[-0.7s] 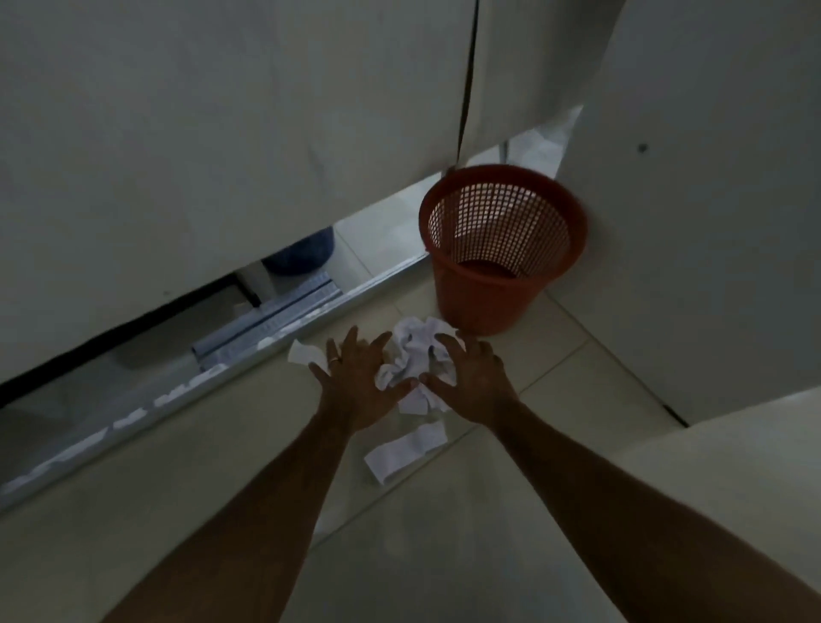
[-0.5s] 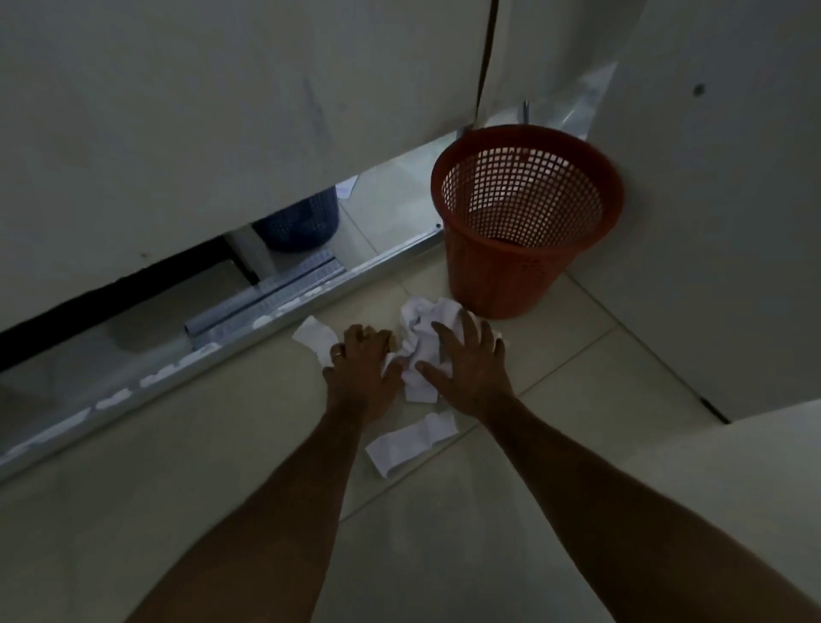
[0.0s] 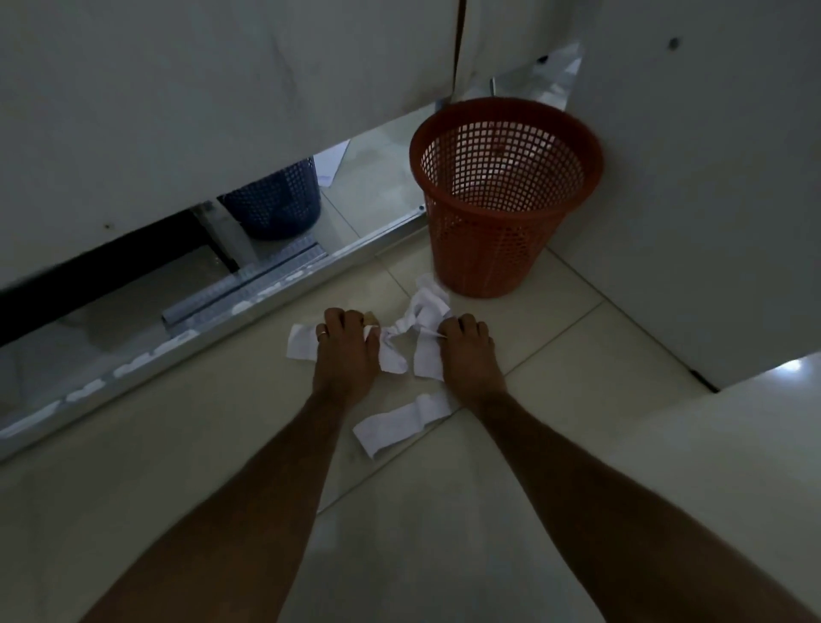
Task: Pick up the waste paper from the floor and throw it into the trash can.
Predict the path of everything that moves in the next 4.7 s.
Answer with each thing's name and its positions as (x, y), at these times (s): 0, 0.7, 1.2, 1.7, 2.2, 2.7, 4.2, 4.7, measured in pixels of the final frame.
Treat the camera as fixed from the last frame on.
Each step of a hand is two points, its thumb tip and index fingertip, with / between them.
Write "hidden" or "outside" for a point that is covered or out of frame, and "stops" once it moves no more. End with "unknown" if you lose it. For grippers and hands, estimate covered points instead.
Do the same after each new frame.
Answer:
crumpled white paper wad: (430, 328) (471, 170) (497, 169) (510, 198) (510, 198) (510, 198) hidden hidden
bunch of white paper scraps: (344, 344) (357, 251) (372, 192) (467, 97) hidden hidden hidden hidden
flat white paper strip: (402, 424) (402, 424) (402, 424) (402, 424) (402, 424) (402, 424) (411, 277) (445, 168)
narrow twisted white paper strip: hidden hidden (445, 319) (445, 319) (445, 319) (445, 319) (430, 186) (503, 181)
left hand: (370, 331)/(357, 326) (385, 240)/(369, 241) (413, 167)/(399, 168) (516, 69)/(499, 69) (524, 154)/(510, 119) (430, 302)/(415, 286) (393, 243)/(395, 241) (428, 141)/(427, 139)
right hand: (451, 340)/(447, 325) (489, 193)/(492, 192) (503, 130)/(517, 124) (576, 78)/(563, 107) (566, 122)/(565, 133) (444, 284)/(449, 285) (444, 224)/(439, 213) (538, 151)/(523, 135)

